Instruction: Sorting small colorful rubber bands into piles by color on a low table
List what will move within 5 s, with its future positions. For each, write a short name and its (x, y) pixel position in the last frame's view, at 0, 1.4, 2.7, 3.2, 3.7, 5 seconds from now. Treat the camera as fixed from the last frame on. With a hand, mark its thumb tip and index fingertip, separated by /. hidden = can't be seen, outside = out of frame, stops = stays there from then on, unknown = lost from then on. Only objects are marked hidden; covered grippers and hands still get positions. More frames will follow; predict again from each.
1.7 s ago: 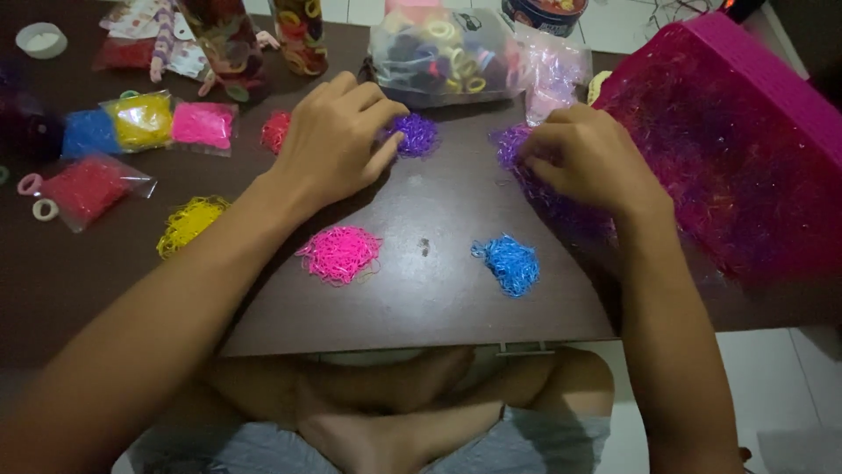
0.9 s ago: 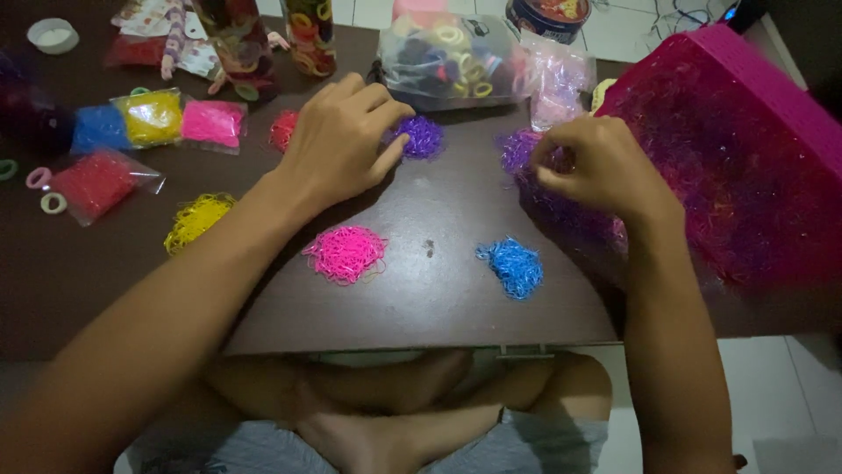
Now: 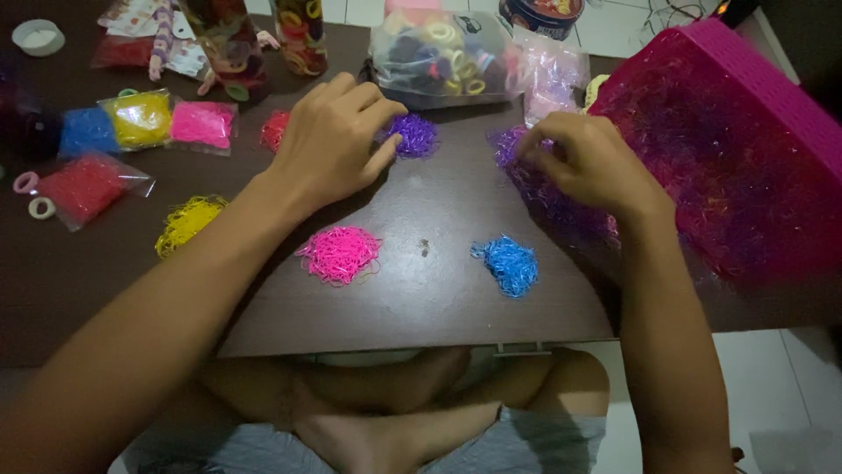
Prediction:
small purple rubber band: (521, 158) (462, 173) (482, 153) (468, 216) (456, 212) (422, 136)
left hand: (395, 130)/(397, 108) (452, 174)/(448, 169) (450, 174)/(456, 164) (465, 204)/(446, 199) (461, 184)/(439, 187) (429, 141)/(415, 122)
right hand: (533, 158)/(525, 154) (474, 176)/(475, 164) (491, 157)/(490, 156) (477, 217)/(482, 210) (462, 216)/(470, 210) (544, 164)/(537, 154)

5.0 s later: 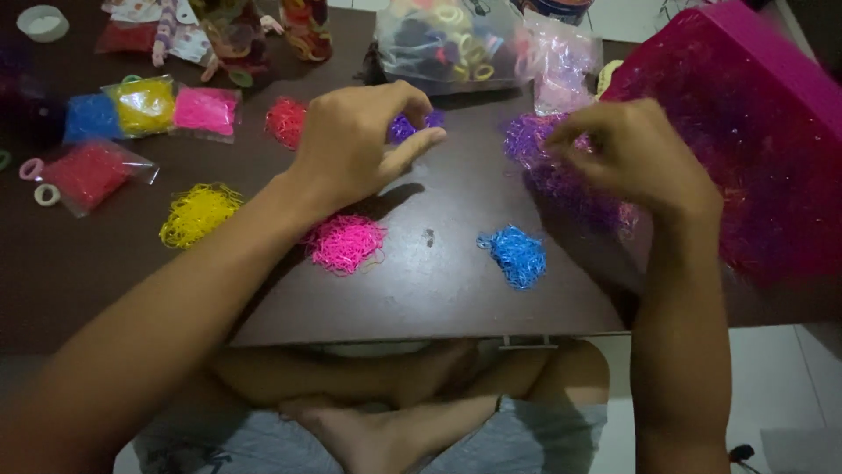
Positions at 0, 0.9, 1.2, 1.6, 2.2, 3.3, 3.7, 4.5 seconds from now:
small pink rubber band: hidden hidden (526, 168) (488, 192) (373, 235) hidden hidden hidden
left hand: (438, 128)/(424, 108) (422, 131)/(413, 115) (415, 156)/(408, 141) (467, 210)/(461, 177) (370, 232)/(371, 230) (385, 283)/(389, 225) stops
right hand: (558, 153)/(550, 143) (538, 172)/(542, 164) (536, 175)/(540, 166) (491, 196)/(496, 190) (573, 147)/(573, 145) (578, 178)/(582, 168) (575, 173)/(584, 168) (586, 169)/(593, 165)

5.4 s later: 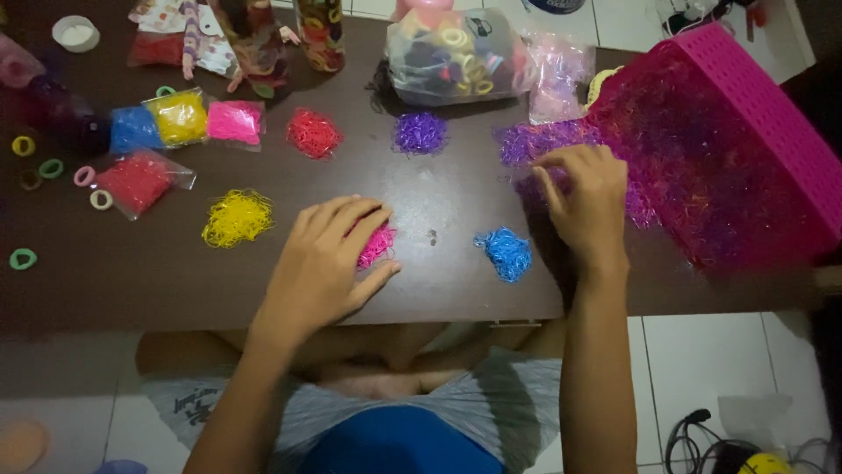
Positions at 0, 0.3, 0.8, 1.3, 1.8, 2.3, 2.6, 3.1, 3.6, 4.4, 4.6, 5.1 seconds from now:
small yellow rubber band: (534, 166) (439, 236) (388, 261) (226, 202) hidden hidden hidden hidden hidden hidden hidden hidden
left hand: (393, 264)/(390, 213) (395, 260)/(391, 229) (389, 261)/(382, 256) (223, 202)/(219, 204) (283, 238)/(268, 179) (388, 260)/(363, 194) (403, 252)/(392, 207) (398, 249)/(395, 218) stops
right hand: (537, 168)/(538, 171) (448, 227)/(443, 240) (393, 254)/(390, 257) (394, 266)/(393, 264) (383, 315)/(401, 261) (402, 320)/(410, 301) (409, 318)/(410, 308) (608, 206)/(613, 193) (571, 117)/(562, 106) (527, 176)/(535, 171) (524, 180)/(534, 172) (522, 169)/(527, 155)

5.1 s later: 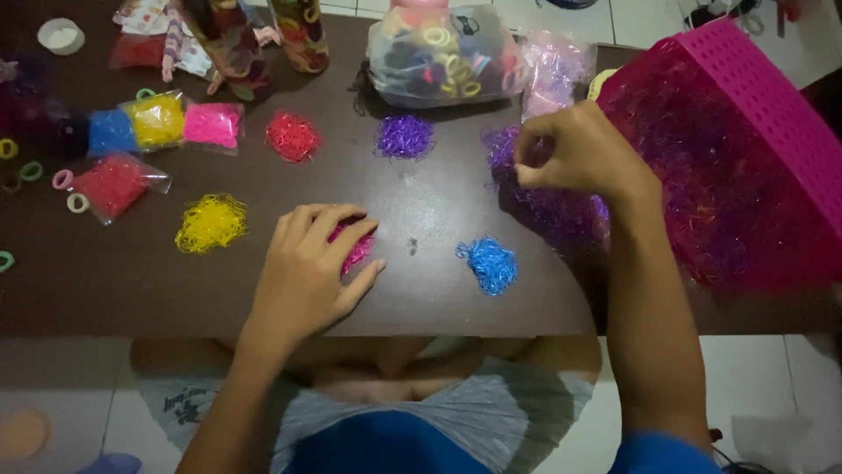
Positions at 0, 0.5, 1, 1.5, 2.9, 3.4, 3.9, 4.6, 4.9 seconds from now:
small red rubber band: (517, 167) (381, 230) (350, 233) (296, 120) hidden hidden hidden hidden hidden
small purple rubber band: hidden hidden hidden hidden (465, 143) (461, 147) (411, 123) hidden hidden
left hand: (375, 260)/(374, 226) (379, 250)/(369, 225) (351, 231)/(348, 225) (283, 120)/(291, 112) (312, 131)/(313, 122) (460, 144)/(442, 147) (410, 122)/(395, 127) (403, 128)/(403, 116) (400, 102)/(408, 86)
right hand: (515, 177)/(520, 163) (381, 229)/(397, 231) (404, 191)/(409, 185) (522, 154)/(501, 153) (472, 150)/(473, 141) (462, 152)/(465, 141) (508, 127)/(507, 124) (528, 137)/(530, 132) (529, 143)/(514, 135)

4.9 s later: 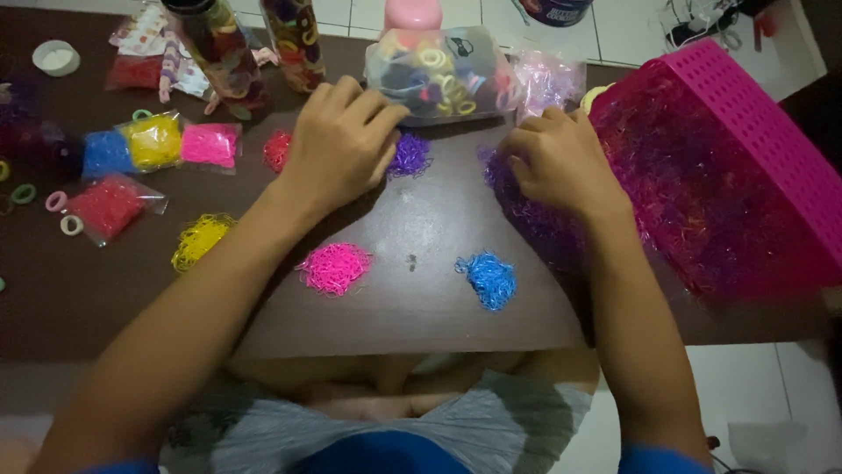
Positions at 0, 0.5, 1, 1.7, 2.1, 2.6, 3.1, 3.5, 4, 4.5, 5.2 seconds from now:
left hand: (392, 120)/(400, 105) (390, 116)/(398, 99) (391, 122)/(400, 101) (396, 123)/(406, 108) (397, 124)/(407, 106) (396, 129)/(405, 110) (396, 128)/(405, 110) (397, 131)/(406, 113) stops
right hand: (520, 158)/(506, 150) (528, 169)/(514, 161) (527, 153)/(520, 142) (559, 140)/(552, 128) (561, 146)/(559, 141) (551, 164)/(541, 164) (560, 162)/(554, 152) (546, 159)/(537, 149) (556, 153)/(547, 150) (554, 159)/(542, 146) (553, 164)/(542, 150)

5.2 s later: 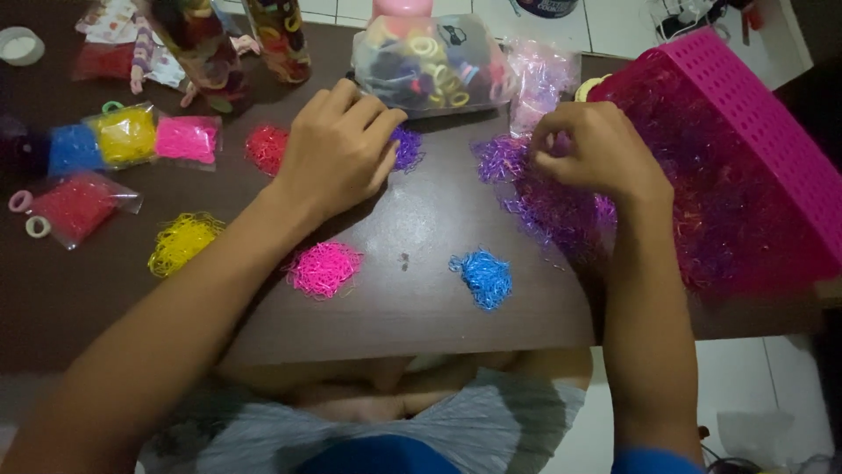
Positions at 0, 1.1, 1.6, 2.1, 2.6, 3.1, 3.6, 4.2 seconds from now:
small blue rubber band: hidden (484, 202) (476, 223) hidden hidden hidden hidden hidden
left hand: (391, 132)/(397, 110) (394, 135)/(397, 115) (393, 133)/(397, 115) (398, 142)/(401, 118) (401, 149)/(406, 127) (380, 149)/(382, 111) (358, 298)/(337, 234) (354, 299)/(341, 239)
right hand: (548, 161)/(536, 147) (500, 204)/(489, 189) (496, 219)/(477, 219) (435, 306)/(435, 261) (449, 282)/(452, 267) (446, 287)/(455, 259) (531, 219)/(524, 201) (529, 202)/(532, 200)

